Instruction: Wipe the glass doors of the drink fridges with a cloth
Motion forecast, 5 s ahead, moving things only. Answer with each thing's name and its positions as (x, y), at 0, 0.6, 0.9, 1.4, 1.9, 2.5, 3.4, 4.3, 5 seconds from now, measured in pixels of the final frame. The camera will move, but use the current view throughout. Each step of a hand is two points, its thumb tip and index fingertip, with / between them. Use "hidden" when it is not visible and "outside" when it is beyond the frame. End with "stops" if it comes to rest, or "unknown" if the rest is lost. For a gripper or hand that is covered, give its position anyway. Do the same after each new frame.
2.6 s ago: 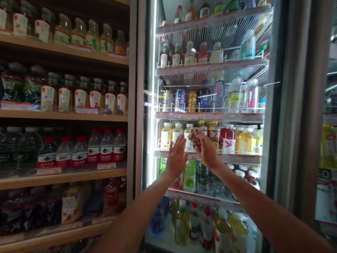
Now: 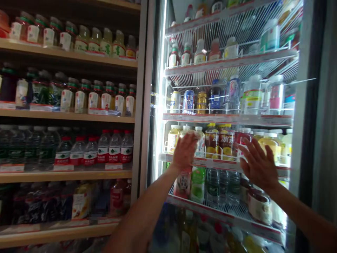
crumpled patterned cloth: (192, 137) (171, 132) (161, 131) (178, 121) (214, 117) (163, 90) (267, 67) (286, 25) (275, 16)
left hand: (192, 149)/(196, 138) (179, 142)/(178, 132) (177, 138)/(176, 127) (185, 127)/(184, 116) (203, 122)/(207, 111) (179, 98)/(179, 89) (265, 79)/(280, 63) (284, 40)/(301, 21) (274, 38)/(290, 18)
right hand: (240, 158)/(237, 145) (239, 157)/(237, 143) (239, 157)/(237, 143) (239, 158)/(237, 143) (238, 158)/(237, 143) (257, 124)/(256, 110) (311, 55)/(316, 37) outside (322, 30)/(332, 4)

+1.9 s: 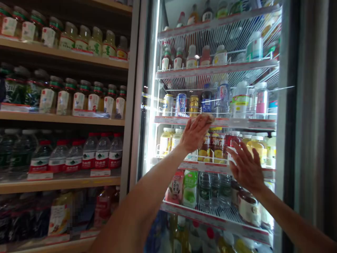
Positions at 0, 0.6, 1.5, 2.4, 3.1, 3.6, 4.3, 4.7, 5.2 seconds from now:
crumpled patterned cloth: (204, 121) (154, 93) (252, 75) (267, 38) (257, 29) (252, 47) (203, 40) (195, 31) (188, 25)
left hand: (194, 126)/(198, 115) (170, 102)/(171, 92) (250, 86)/(263, 72) (266, 52)/(279, 36) (257, 49)/(270, 32) (238, 57)/(249, 43) (198, 47)/(201, 34) (189, 39)/(192, 28) (187, 35)/(190, 25)
right hand: (228, 161)/(226, 147) (244, 128)/(243, 115) (289, 66)/(292, 50) (326, 34)/(331, 13) (296, 44)/(303, 23) (271, 50)/(276, 29) (249, 41)/(253, 21) (247, 45)/(248, 27) (248, 45)/(250, 25)

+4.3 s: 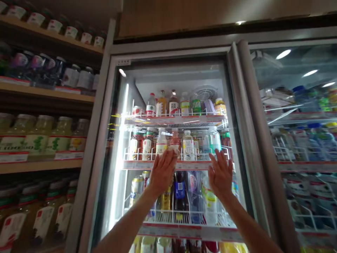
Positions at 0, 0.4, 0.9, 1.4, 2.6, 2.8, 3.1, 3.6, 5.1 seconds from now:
crumpled patterned cloth: (170, 155) (161, 144) (154, 136) (125, 127) (144, 129) (181, 154) (164, 142) (165, 145) (130, 149)
left hand: (164, 161)/(167, 149) (156, 152)/(158, 140) (153, 146)/(156, 136) (142, 137)/(142, 126) (159, 142)/(161, 131) (169, 155)/(176, 146) (159, 151)/(163, 140) (170, 161)/(175, 151) (146, 166)/(148, 153)

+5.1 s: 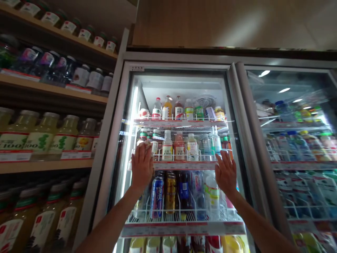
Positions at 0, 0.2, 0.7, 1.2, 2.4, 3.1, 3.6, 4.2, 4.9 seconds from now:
crumpled patterned cloth: (145, 148) (177, 164) (164, 146) (186, 155) (195, 148) (212, 149) (213, 158) (230, 147) (221, 122)
left hand: (159, 164)/(162, 152) (170, 172)/(177, 163) (173, 163)/(177, 153) (185, 164)/(184, 150) (164, 169)/(159, 154) stops
right hand: (217, 165)/(217, 154) (217, 165)/(216, 154) (217, 165)/(217, 153) (194, 166)/(192, 152) (205, 156)/(201, 145) (214, 160)/(213, 148) (213, 168)/(209, 157) (221, 157)/(224, 146) (208, 132)/(208, 123)

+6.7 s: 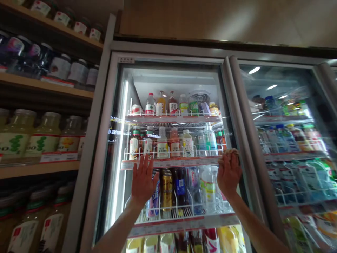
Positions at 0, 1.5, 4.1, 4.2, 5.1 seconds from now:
crumpled patterned cloth: (230, 156) (201, 164) hidden hidden outside
right hand: (212, 169)/(214, 157) (205, 178)/(201, 166) unknown

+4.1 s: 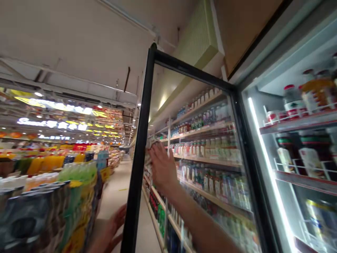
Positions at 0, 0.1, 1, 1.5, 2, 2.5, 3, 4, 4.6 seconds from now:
crumpled patterned cloth: (154, 148) (166, 140) (204, 141) (238, 157) (220, 154) (175, 147) (166, 159) (180, 156) (184, 195)
framed glass fridge door: (195, 232) (191, 223) (209, 201) outside outside stops
left hand: (132, 214)/(130, 202) (137, 207)/(131, 196) (175, 186)/(167, 171) (180, 199)/(178, 180) (183, 199)/(184, 182) (184, 155)/(183, 143) (182, 175)/(181, 159) (185, 160)/(187, 148) (191, 191)/(196, 174)
right hand: (157, 163)/(150, 149) (172, 150)/(166, 140) (206, 151)/(203, 143) (225, 164)/(223, 153) (213, 167)/(214, 154) (213, 183)/(214, 170) (213, 186)/(214, 173) unknown

